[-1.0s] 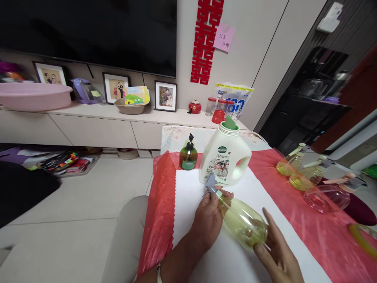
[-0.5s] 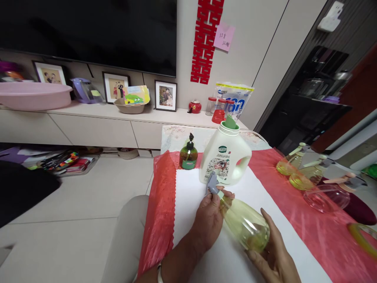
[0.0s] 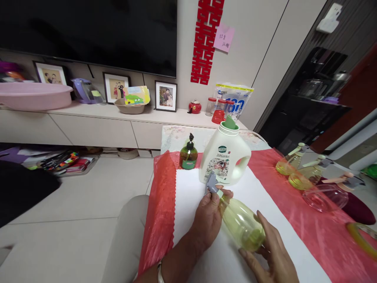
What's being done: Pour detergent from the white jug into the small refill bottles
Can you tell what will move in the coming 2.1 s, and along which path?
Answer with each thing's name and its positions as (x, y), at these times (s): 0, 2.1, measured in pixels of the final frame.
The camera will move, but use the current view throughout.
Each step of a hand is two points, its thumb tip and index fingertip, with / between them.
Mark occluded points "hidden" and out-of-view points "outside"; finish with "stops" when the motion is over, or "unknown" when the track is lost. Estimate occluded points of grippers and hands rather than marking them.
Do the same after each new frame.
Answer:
right hand: (245, 244)/(257, 215) (258, 243)/(257, 220)

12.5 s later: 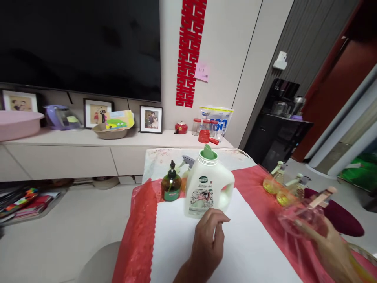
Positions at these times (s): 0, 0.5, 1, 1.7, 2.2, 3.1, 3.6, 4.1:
clear pink bottle: (300, 219) outside (229, 282) (241, 274) (242, 282) (260, 282) (277, 219) (242, 155)
grey and peach spray head: (322, 197) (238, 235) (231, 226) (221, 227) (230, 227) (187, 209) (195, 213) (199, 208)
left hand: (218, 224)/(229, 223) (232, 253)/(249, 237) (230, 260)/(240, 225) (234, 262)/(226, 231) (232, 248)/(242, 234) (193, 220)/(196, 204) (202, 223)/(203, 206) (206, 221)/(209, 207)
right hand: (293, 224)/(295, 209) (240, 257)/(229, 245) (223, 257)/(217, 250) unknown

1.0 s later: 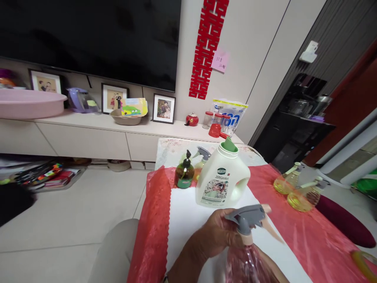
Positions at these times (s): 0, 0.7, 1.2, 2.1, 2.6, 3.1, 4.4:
clear pink bottle: (244, 267) (259, 262) (258, 269) (272, 272) (295, 218) (268, 151) (257, 141)
grey and peach spray head: (247, 219) (239, 217) (247, 219) (207, 196) (216, 201) (218, 197) (216, 196)
left hand: (254, 247)/(259, 218) (254, 250)/(243, 222) (254, 237)/(261, 227) (215, 207)/(216, 194) (223, 211)/(222, 196) (226, 210)/(227, 198) (223, 206)/(226, 198)

